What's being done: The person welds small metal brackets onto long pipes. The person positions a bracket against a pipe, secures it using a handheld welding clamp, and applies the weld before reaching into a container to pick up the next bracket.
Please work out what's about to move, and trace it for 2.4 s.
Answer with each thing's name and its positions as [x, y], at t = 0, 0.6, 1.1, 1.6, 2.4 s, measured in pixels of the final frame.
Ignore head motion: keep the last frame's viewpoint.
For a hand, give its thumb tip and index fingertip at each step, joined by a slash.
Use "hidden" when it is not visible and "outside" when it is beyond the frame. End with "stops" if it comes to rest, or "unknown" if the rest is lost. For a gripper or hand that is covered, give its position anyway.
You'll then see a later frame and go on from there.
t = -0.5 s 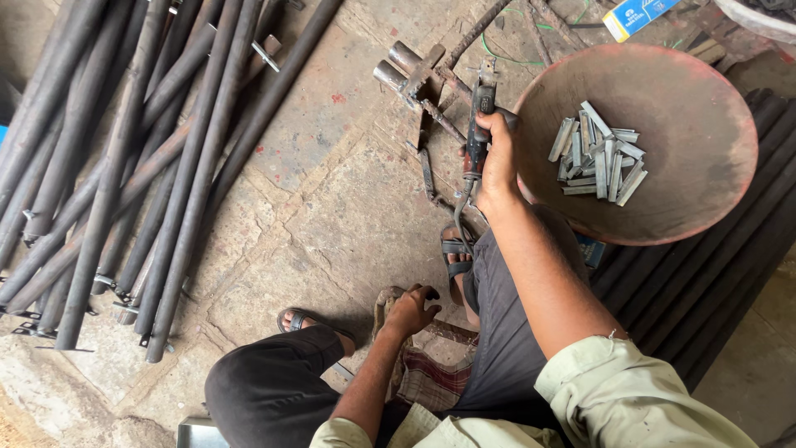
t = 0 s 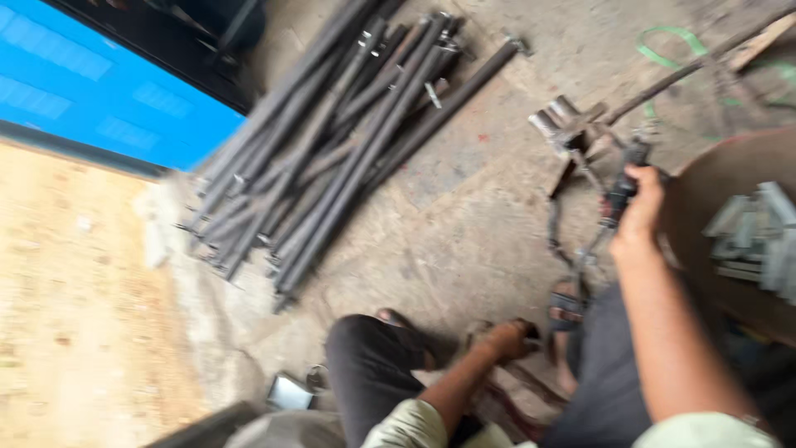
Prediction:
black welding electrode holder: [624, 184] [614, 193] [614, 204] [582, 228] [671, 250]
left hand: [538, 349]/[537, 335] [529, 358]/[528, 333] [532, 400]/[537, 363] [520, 363]/[524, 334] [521, 341]/[522, 314]
right hand: [633, 166]/[622, 181] [633, 170]/[618, 179] [622, 181]/[636, 187] [581, 217]/[591, 213] [724, 253]/[670, 228]

